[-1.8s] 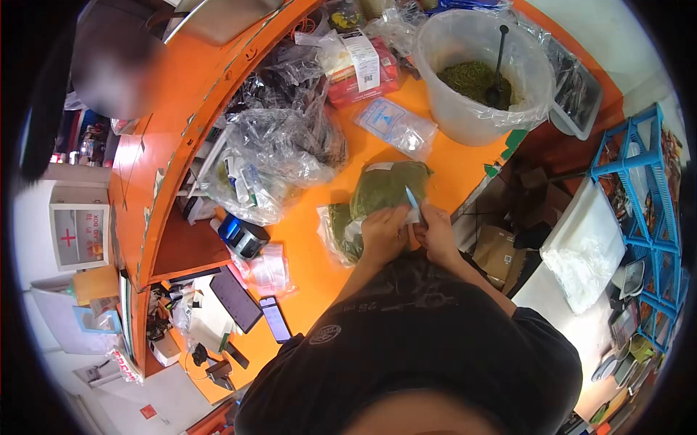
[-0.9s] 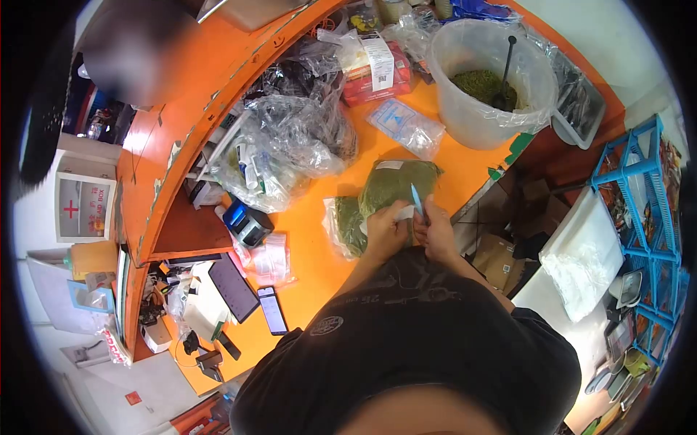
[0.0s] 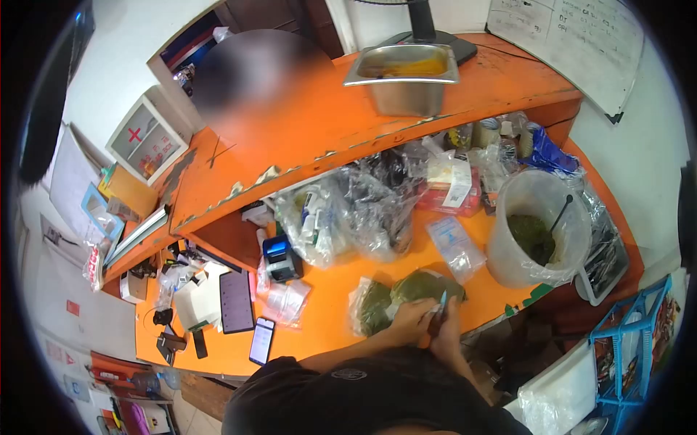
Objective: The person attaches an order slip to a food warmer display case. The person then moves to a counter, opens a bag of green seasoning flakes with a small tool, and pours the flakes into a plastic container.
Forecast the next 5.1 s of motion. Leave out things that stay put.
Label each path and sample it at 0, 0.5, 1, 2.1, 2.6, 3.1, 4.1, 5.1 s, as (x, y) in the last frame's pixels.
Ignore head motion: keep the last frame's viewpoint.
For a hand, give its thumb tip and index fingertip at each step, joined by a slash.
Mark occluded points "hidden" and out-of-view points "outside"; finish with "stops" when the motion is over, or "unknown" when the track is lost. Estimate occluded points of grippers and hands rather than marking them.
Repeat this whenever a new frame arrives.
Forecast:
clear bag of green seasoning flakes: (425, 291) (432, 275) (430, 266) (423, 279) (414, 286) (416, 283) (417, 281) (403, 282)
slim blue utility knife: (442, 306) (444, 292) (446, 286) (456, 315) (440, 325) (440, 325) (439, 317) (436, 312)
left hand: (435, 309)/(435, 311) (438, 285)/(439, 291) (438, 278)/(442, 285) (428, 265)/(427, 262) (432, 279)/(431, 276) (437, 276)/(436, 271) (426, 263)/(430, 264) (429, 295)/(429, 296)
right hand: (454, 298)/(442, 310) (446, 290)/(430, 301) (429, 300)/(430, 303) (457, 323)/(461, 326) (460, 309)/(464, 307) (495, 306)/(506, 297) (442, 320)/(449, 318) (435, 298)/(431, 300)

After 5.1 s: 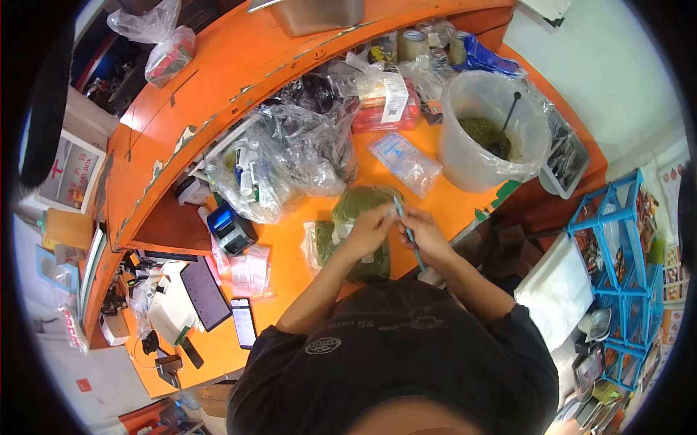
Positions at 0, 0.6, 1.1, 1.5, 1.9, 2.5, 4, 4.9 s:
clear bag of green seasoning flakes: (363, 209) (358, 194) (356, 204) (342, 211) (367, 207) (375, 215) (380, 203) (384, 200)
clear bag of green seasoning flakes: (348, 253) (348, 253) (348, 253) (348, 253) (348, 253) (318, 261) (359, 255) (359, 255)
slim blue utility knife: (408, 232) (383, 202) (380, 226) (439, 232) (409, 223) (410, 236) stops
left hand: (395, 215)/(395, 217) (377, 225)/(379, 212) (378, 238)/(376, 229) (344, 236)/(344, 227) (383, 220)/(384, 220) (320, 255)/(302, 217) (387, 167)/(385, 162) (373, 212)/(380, 226)
right hand: (402, 217)/(399, 220) (391, 195)/(375, 206) (384, 212)/(381, 231) (444, 221)/(435, 243) (409, 227)/(410, 221) (393, 200)/(386, 200) (390, 169)/(385, 176) (382, 151)/(384, 157)

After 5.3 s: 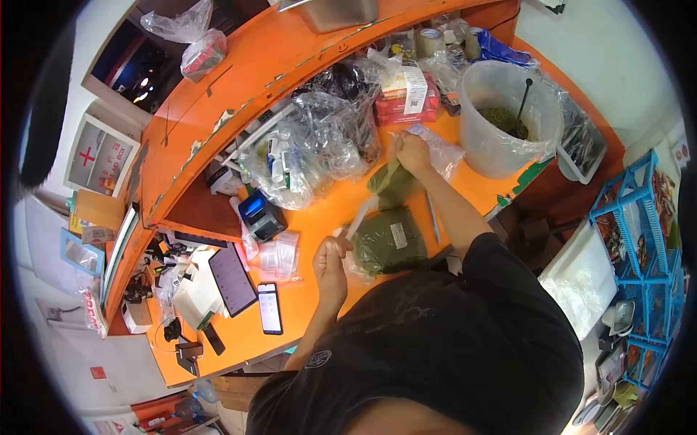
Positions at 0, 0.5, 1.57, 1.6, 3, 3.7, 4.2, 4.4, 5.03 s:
clear bag of green seasoning flakes: (392, 182) (385, 180) (386, 185) (385, 185) (385, 187) (429, 162) (481, 98) (481, 94) (489, 96)
black long-handled ladle: (522, 107) (522, 107) (522, 107) (522, 107) (522, 107) (522, 107) (522, 107) (522, 113) (540, 123)
thin strip of clear plastic: (358, 220) (306, 271) (280, 153) (279, 149) (269, 158) hidden hidden hidden hidden
left hand: (332, 241)/(342, 256) (284, 283)/(296, 293) (288, 166)/(282, 165) (284, 161)/(278, 161) (275, 155)/(274, 155) (430, 194)/(403, 145) (472, 117)/(453, 78) (472, 114)/(455, 76) (482, 107)/(467, 74)
right hand: (398, 139)/(402, 141) (388, 142)/(394, 144) (394, 146)/(398, 152) (395, 146)/(398, 152) (400, 145)/(402, 153) (485, 127)/(471, 120) (559, 109)/(559, 97) (528, 99)/(526, 97) (551, 116)/(552, 117)

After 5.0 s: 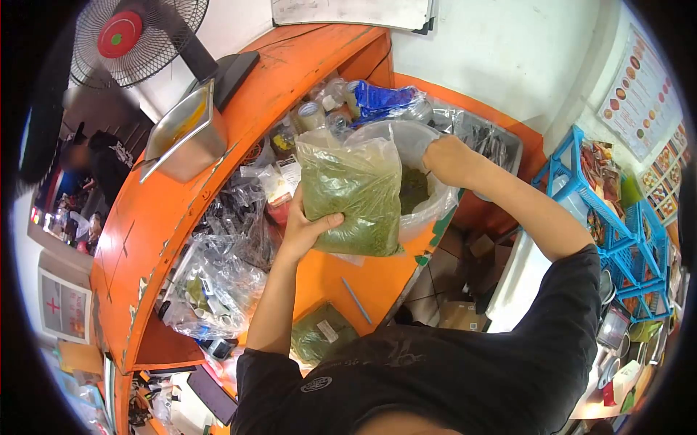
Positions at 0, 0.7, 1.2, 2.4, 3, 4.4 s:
clear bag of green seasoning flakes: (351, 196) (372, 200) (391, 184) (377, 173) (384, 170) (389, 164)
black long-handled ladle: (429, 178) (441, 167) (433, 140) (435, 175) stops
left hand: (342, 217)/(324, 177) (358, 183)/(365, 183) (362, 148)/(378, 167) (350, 153)/(354, 157) (344, 143)/(347, 142) (375, 155)/(370, 142)
right hand: (437, 170)/(438, 169) (449, 179)/(453, 191) (431, 158)/(423, 169) (438, 155)/(440, 139) (425, 131)/(427, 135) (400, 136)/(409, 126)

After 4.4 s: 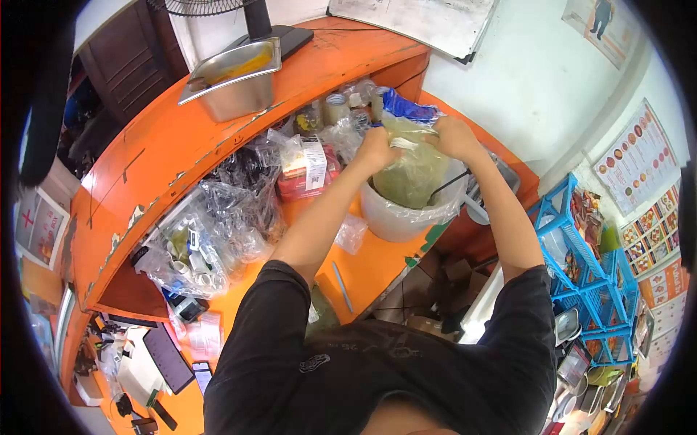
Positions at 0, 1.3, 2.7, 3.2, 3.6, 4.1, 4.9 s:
clear bag of green seasoning flakes: (412, 163) (442, 140) (193, 240) (199, 233) (188, 240) stops
clear bag of green seasoning flakes: (320, 312) (320, 312) (320, 312) (320, 312) (320, 312) (295, 309) (271, 284)
slim blue utility knife: (342, 286) (342, 286) (342, 286) (342, 286) (342, 286) (345, 258) hidden
left hand: (402, 151)/(400, 140) (369, 169)/(368, 151) (164, 255)/(167, 254) (223, 243)/(220, 243) (194, 242)/(193, 239) (260, 311)/(262, 314) (230, 300)/(236, 301)
right hand: (428, 141)/(437, 136) (441, 150)/(446, 143) (210, 252)/(205, 241) (225, 283)/(214, 275) (336, 287)/(339, 280) (350, 268)/(349, 255) (284, 278)/(281, 270)

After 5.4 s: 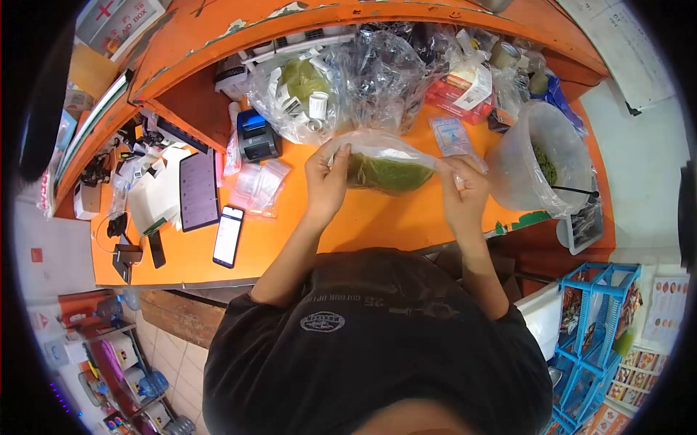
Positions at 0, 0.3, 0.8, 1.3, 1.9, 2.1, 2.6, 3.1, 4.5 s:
clear bag of green seasoning flakes: (389, 165) (392, 181) (401, 186) (412, 187) (406, 186) (406, 179) (412, 174) (407, 183) (409, 181)
slim blue utility knife: hidden hidden hidden hidden (462, 207) (458, 191) (463, 183) (465, 182) (469, 189)
left hand: (348, 148)/(356, 144) (359, 170)/(360, 165) (361, 160)/(364, 154) (427, 181)/(428, 175) (433, 191)/(429, 182) (434, 178)/(437, 172) (450, 164)/(447, 160) (446, 182)/(442, 175) (449, 173)/(452, 170)
right hand: (442, 169)/(441, 163) (441, 179)/(441, 170) (448, 180)/(449, 174) (453, 190)/(452, 188) (463, 183)/(467, 184) (459, 201)/(465, 198) (463, 200)/(461, 196) (451, 185)/(451, 176) (449, 193)/(475, 168)

